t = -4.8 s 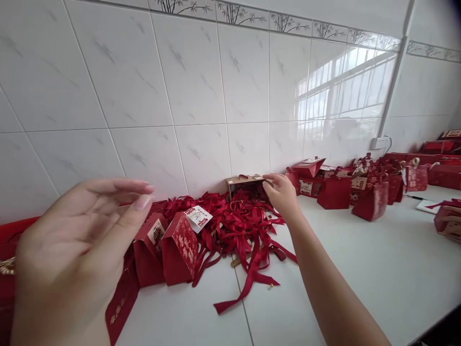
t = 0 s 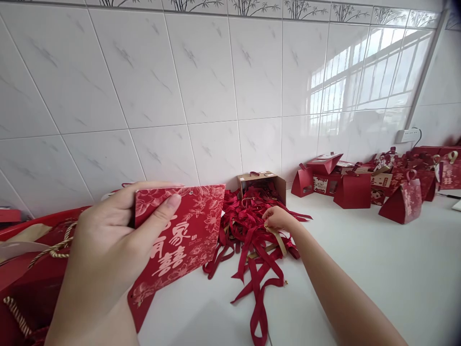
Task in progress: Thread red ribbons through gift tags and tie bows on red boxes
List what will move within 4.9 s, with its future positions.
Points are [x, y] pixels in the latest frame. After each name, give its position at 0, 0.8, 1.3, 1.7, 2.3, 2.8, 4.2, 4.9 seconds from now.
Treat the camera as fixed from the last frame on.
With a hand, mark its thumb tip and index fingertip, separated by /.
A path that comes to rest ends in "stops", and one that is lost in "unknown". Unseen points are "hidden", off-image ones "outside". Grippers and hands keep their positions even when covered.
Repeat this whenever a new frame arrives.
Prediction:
red floral gift box: [178, 235] [184, 243] [234, 291] [245, 295] [238, 287] [237, 283] [213, 239] [223, 230]
gold ribbon: [277, 240] [266, 220] [284, 245] [264, 243] [267, 237] [268, 235] [281, 186] [236, 224]
left hand: [177, 198]/[173, 188] [186, 209]/[184, 198] [236, 256]/[245, 255] [252, 269]/[264, 265] [249, 254]/[261, 253] [248, 245]/[258, 241] [215, 195]/[215, 196] [230, 203]/[236, 198]
right hand: [258, 219]/[260, 220] [257, 198]/[256, 189] [283, 214]/[289, 203] [271, 251]/[272, 247] [267, 223]/[271, 220] [266, 224]/[269, 223] [291, 177]/[290, 175] [254, 201]/[243, 209]

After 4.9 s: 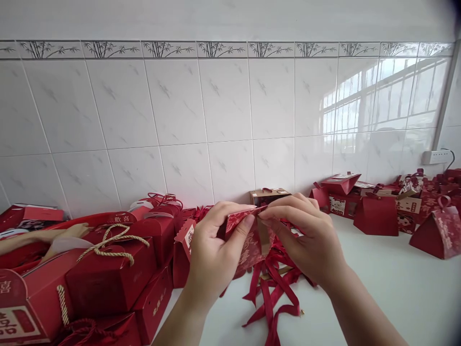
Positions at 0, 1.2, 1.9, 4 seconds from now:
red floral gift box: [246, 240] [276, 227] [272, 235] [270, 235]
gold ribbon: [264, 234] [243, 210] [236, 237] [240, 243]
left hand: [253, 216]/[258, 212] [237, 220]/[232, 217] [237, 222]/[246, 220] unknown
right hand: [274, 216]/[264, 222] [275, 205]/[292, 206] [259, 237]/[275, 239] [259, 246]/[275, 244]

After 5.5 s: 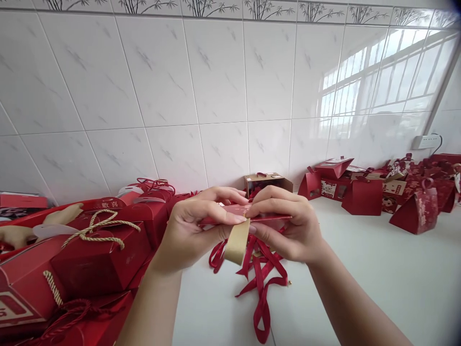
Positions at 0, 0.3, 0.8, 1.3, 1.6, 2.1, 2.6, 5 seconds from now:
red floral gift box: [252, 217] [254, 217] [243, 244] [246, 254] [248, 253] [249, 252] [244, 254] [317, 199]
gold ribbon: [237, 241] [232, 221] [234, 194] [237, 194] [238, 194] [236, 193] [237, 196] hidden
left hand: [245, 231]/[245, 229] [243, 219]/[240, 210] [243, 207]/[239, 193] [248, 203]/[240, 200] [252, 202]/[242, 201] [248, 199]/[241, 198] [250, 201]/[244, 201] [185, 208]/[175, 202]
right hand: [249, 226]/[244, 222] [250, 221]/[245, 218] [241, 218]/[242, 207] [242, 216]/[240, 212] [241, 214]/[243, 213] [238, 215]/[242, 211] [238, 213]/[244, 212] [272, 217]/[274, 216]

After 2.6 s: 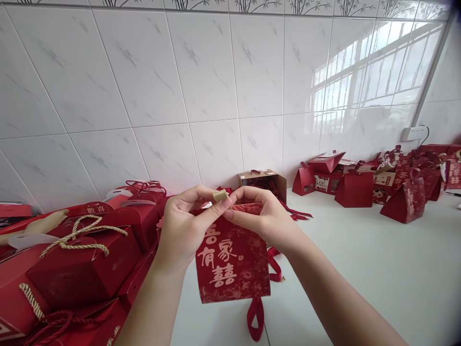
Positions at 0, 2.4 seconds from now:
red floral gift box: [232, 255] [309, 195]
left hand: [234, 200]/[227, 201] [170, 210]/[161, 204]
right hand: [221, 214]/[228, 211] [265, 214]/[268, 213]

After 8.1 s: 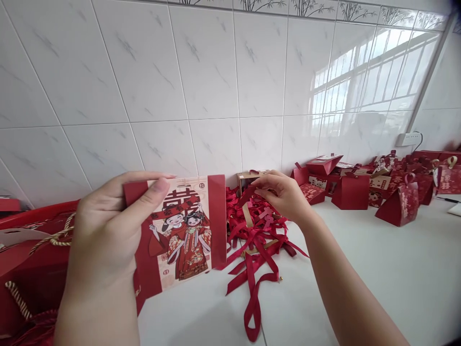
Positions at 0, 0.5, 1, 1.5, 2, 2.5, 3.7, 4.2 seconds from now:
red gift box with cartoon couple: [179, 234] [195, 251] [227, 284] [229, 270] [234, 274] [247, 274] [233, 229] [243, 228]
short red ribbon: [247, 194] [245, 168] [240, 178] [231, 177] [246, 195] [246, 199] [245, 216] [244, 190]
right hand: [259, 190]/[251, 186] [276, 179]/[272, 181] [276, 188]/[263, 202] [257, 197]/[243, 207] [255, 200]/[243, 213] [258, 195]/[245, 208] [244, 203]/[244, 205] [243, 190]/[257, 190]

